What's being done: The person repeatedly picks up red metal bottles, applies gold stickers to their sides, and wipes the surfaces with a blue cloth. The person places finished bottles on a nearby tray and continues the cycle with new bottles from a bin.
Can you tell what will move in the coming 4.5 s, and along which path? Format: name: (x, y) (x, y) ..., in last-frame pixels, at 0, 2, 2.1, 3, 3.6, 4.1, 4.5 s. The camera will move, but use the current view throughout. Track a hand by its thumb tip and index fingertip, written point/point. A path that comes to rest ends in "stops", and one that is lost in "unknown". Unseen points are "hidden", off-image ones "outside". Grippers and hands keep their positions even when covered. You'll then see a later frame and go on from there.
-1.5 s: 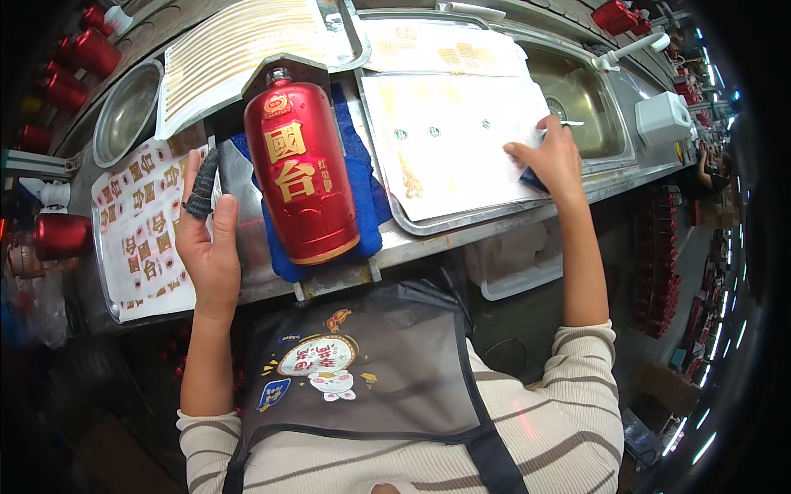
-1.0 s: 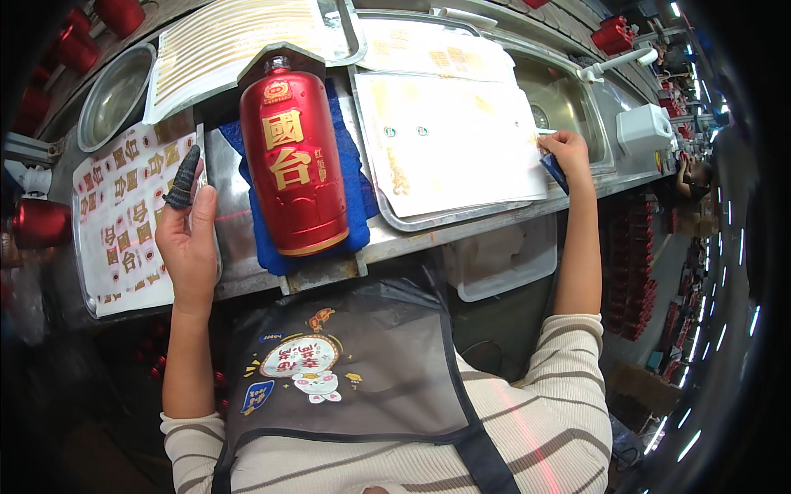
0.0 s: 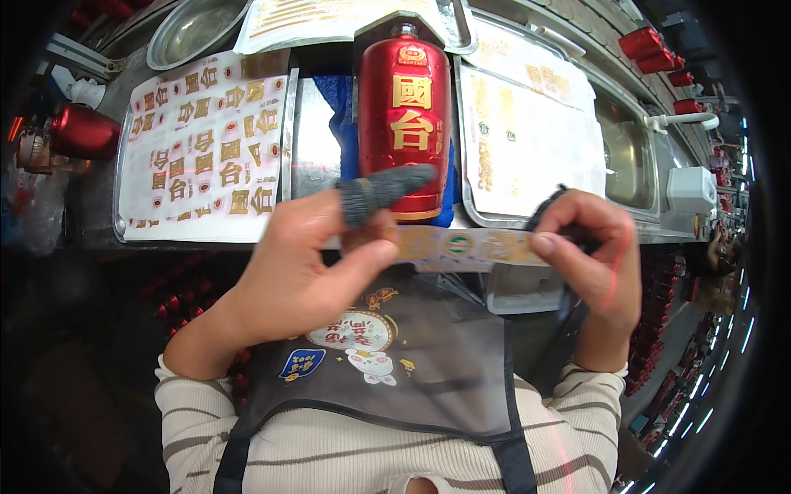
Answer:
gold sticker strip with green seal: (460, 246) (416, 181) (415, 181) (417, 181) (415, 182) (413, 180) (423, 182)
small blue cloth scraper: (570, 303) (468, 236) (467, 237) (474, 228) (477, 224) (472, 231) (472, 236)
left hand: (382, 247)/(395, 214) (398, 178)/(369, 108) (397, 178)/(369, 109) (387, 163)/(371, 107) (417, 168)/(388, 108) (402, 161)/(380, 109) (385, 166)/(370, 116)
right hand: (536, 241)/(549, 247) (431, 181)/(459, 141) (431, 181)/(459, 140) (437, 168)/(454, 137) (444, 164)/(452, 132) (442, 167)/(452, 135) (418, 179)/(445, 137)

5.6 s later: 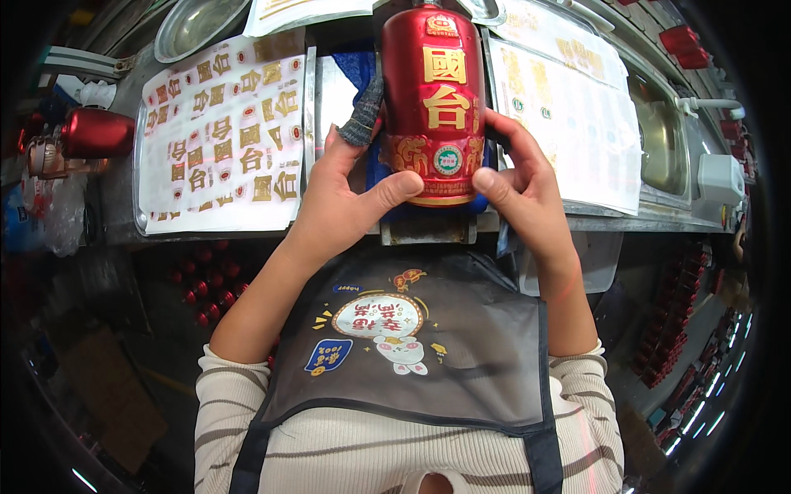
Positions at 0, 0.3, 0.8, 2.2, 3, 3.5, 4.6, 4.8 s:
gold sticker strip with green seal: (447, 158) (446, 158) (448, 159) (445, 157) (448, 155) (460, 143) (462, 155) (460, 156)
small blue cloth scraper: (504, 235) (514, 237) (507, 240) (512, 157) (484, 168) (450, 295) (523, 182) (504, 177)
left hand: (420, 177)/(393, 111) (419, 178)/(393, 112) (410, 176)/(386, 110) (432, 211)/(418, 175) (399, 208)/(384, 132) (450, 203)/(411, 81) (452, 150)/(424, 100) (444, 152)/(423, 100)
right hand: (471, 169)/(481, 113) (480, 171)/(482, 113) (480, 172)/(486, 115) (502, 166)/(522, 147) (483, 179)/(485, 158) (442, 278)/(412, 244) (518, 179)/(527, 142) (485, 179)/(506, 151)

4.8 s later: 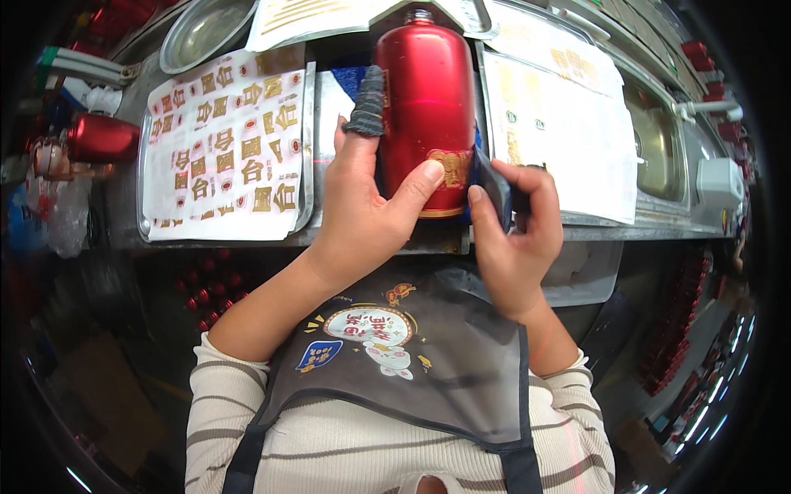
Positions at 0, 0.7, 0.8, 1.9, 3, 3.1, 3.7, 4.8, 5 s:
gold sticker strip with green seal: (450, 168) (450, 167) (448, 166) (409, 174) (417, 169) (419, 170) (417, 167) (426, 173) (419, 172)
small blue cloth scraper: (494, 188) (429, 236) (481, 188) (525, 147) (494, 232) (497, 233) (493, 231) (493, 182) (503, 182)
left hand: (434, 164)/(415, 114) (367, 211)/(363, 95) (389, 220)/(408, 108) (424, 214)/(385, 108) (443, 178)/(397, 106) (444, 179)/(399, 106) (444, 176)/(399, 105) (444, 210)/(395, 104) (439, 212)/(396, 114)
right hand: (476, 190)/(496, 162) (458, 255)/(432, 238) (482, 221)/(469, 191) (509, 158)/(513, 140) (462, 170)/(474, 156) (465, 169)/(475, 155) (465, 161)/(471, 160) (487, 162)/(503, 149) (498, 166)/(510, 157)

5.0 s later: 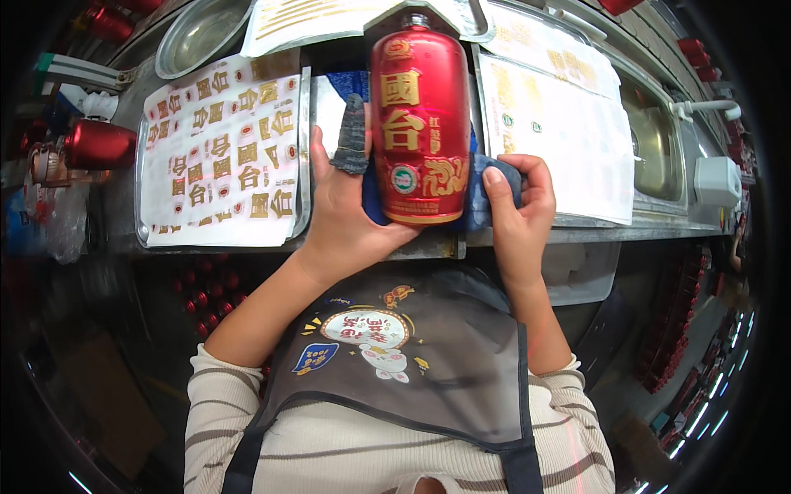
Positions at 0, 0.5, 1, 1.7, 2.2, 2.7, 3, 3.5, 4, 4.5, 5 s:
red bottle with gold characters: (420, 123) (420, 120) (425, 119) (427, 121) (426, 116) (418, 121) (428, 124) (103, 276) (210, 295) hidden hidden
gold sticker strip with green seal: (408, 179) (410, 168) (413, 166) (442, 172) (443, 167) (435, 173) (445, 171) hidden hidden hidden hidden
small blue cloth scraper: (492, 188) (489, 180) (463, 236) (471, 220) (435, 215) (517, 274) hidden hidden hidden hidden hidden
left hand: (428, 218)/(384, 122) (420, 212)/(374, 110) (419, 213)/(420, 162) (426, 210)/(436, 126) (430, 204)/(428, 119) outside/(347, 9) (423, 9)/(397, 23) (59, 263)/(52, 234) (214, 279)/(210, 282) (241, 224)/(237, 222) (236, 238)/(232, 237)
right hand: (487, 173)/(500, 163) (489, 166)/(501, 156) (448, 229)/(461, 211) (467, 212)/(478, 194) (444, 223)/(421, 202) (495, 200)/(510, 162) (436, 201)/(477, 131) (289, 192)/(187, 145) (373, 65)/outside (415, 64)/outside (411, 55)/outside

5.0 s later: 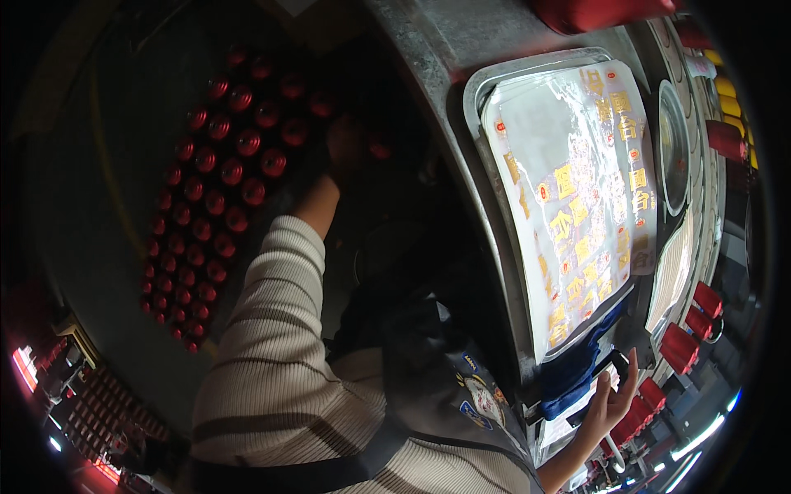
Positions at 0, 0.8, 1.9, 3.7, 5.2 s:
left hand: (362, 131)/(359, 123) (351, 127)/(349, 114) (388, 141)/(381, 127) (303, 92)/(299, 79) (366, 136)/(365, 122)
right hand: (608, 374)/(636, 355) (608, 376)/(635, 356) (607, 375)/(632, 356) (630, 359)/(651, 338) (624, 356)/(643, 335)

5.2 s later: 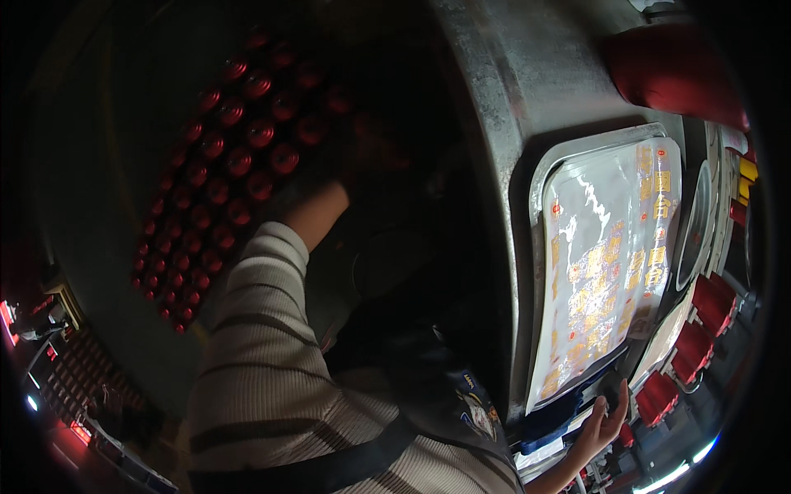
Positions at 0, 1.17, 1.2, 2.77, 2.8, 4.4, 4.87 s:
plain red metal bottle: (674, 72) (674, 72) (674, 72) (654, 34) (646, 27) (569, 395) (569, 395)
plain red metal bottle: hidden hidden hidden hidden hidden (732, 309) (716, 255)
left hand: (395, 147)/(396, 133) (325, 120)/(313, 110) (320, 117)/(308, 109) unknown
right hand: (603, 401)/(624, 385) (593, 400)/(616, 385) (592, 401)/(614, 386) (566, 402)/(591, 392) (564, 404)/(588, 395) (549, 424)/(573, 410) (550, 411)/(566, 404)

